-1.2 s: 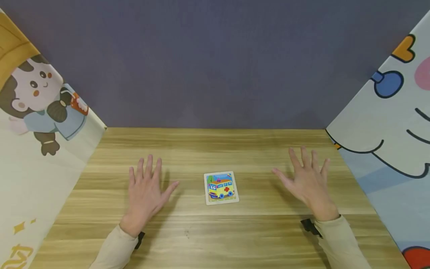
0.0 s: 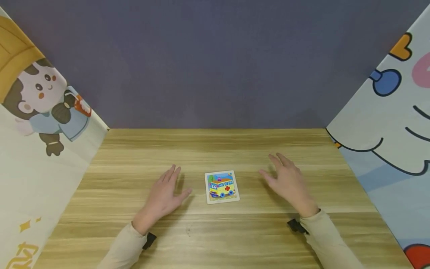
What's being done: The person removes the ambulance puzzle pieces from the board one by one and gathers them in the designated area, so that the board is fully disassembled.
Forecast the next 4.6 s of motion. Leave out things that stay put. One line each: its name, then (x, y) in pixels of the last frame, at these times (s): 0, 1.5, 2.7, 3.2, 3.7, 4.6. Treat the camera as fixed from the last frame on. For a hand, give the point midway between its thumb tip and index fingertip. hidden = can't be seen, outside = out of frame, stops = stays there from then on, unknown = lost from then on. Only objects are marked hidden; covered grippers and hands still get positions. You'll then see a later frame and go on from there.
left hand: (185, 179) (212, 186) stops
right hand: (268, 164) (213, 181) (213, 183) (213, 183) (213, 178) (223, 173)

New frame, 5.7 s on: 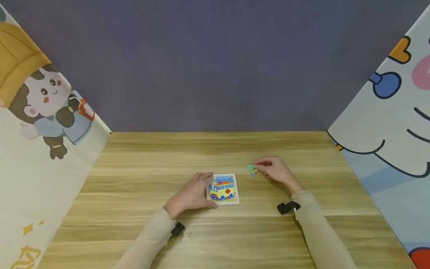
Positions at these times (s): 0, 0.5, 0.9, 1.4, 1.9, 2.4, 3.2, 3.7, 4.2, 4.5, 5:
green tree puzzle piece: (252, 169) (265, 165) stops
right hand: (257, 166) (270, 162) (272, 161) (272, 161) (272, 161) (266, 163) (229, 174) (223, 177) stops

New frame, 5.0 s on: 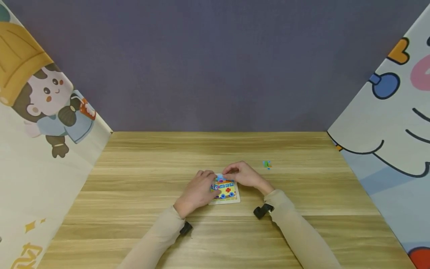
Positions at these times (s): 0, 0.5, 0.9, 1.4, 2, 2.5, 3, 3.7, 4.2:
blue puzzle piece with red siren: (220, 179) (220, 179) (221, 177) (225, 176) (234, 174) (245, 172) (259, 166) (277, 161) (277, 163)
left hand: (220, 186) (220, 185) (220, 185) (221, 185) (227, 190) (227, 192) stops
right hand: (224, 177) (224, 177) (225, 174) (229, 173) (238, 171) (250, 168) (266, 163) (283, 158) (283, 159)

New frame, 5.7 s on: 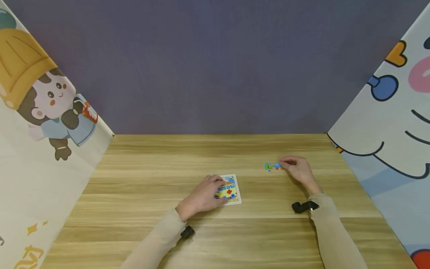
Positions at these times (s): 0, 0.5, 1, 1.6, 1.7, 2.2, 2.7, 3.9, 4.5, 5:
blue sky corner puzzle piece: (230, 180) (230, 180) (230, 180) hidden hidden hidden (230, 179) (232, 181) (233, 179) (239, 177)
left hand: (229, 194) (229, 195) (230, 195) (229, 195) (230, 195) (229, 195) (230, 196) (223, 197) (218, 197) (218, 196)
right hand: (283, 162) (266, 164) (240, 172) (228, 178) (228, 178) (227, 178) (228, 178) (231, 184) (231, 182) (238, 179)

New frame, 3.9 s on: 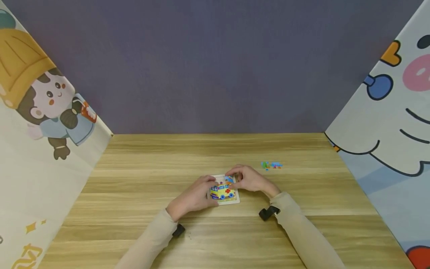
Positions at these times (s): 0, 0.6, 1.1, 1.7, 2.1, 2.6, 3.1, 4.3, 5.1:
blue sky corner puzzle piece: (230, 179) (231, 178) (237, 175) (247, 172) (258, 170) (272, 167) (282, 164) (288, 164) (288, 164)
right hand: (228, 183) (229, 181) (236, 178) (248, 175) (259, 172) (275, 169) (283, 165) (289, 165) (282, 165)

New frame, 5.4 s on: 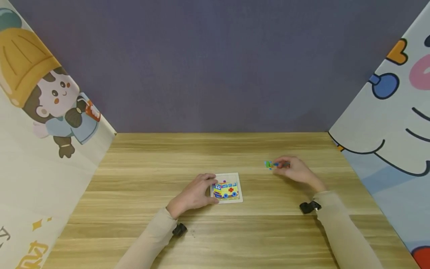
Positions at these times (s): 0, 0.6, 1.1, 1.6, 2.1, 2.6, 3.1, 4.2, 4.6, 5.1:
ambulance windshield puzzle piece: (217, 188) (217, 188) (217, 188) (217, 188) (217, 188) (217, 187) (218, 188) (231, 182) (238, 180) (244, 178)
right hand: (276, 168) (265, 173) (252, 177) (235, 185) (223, 190) (222, 191) (223, 191) (237, 182) (244, 181) (251, 180)

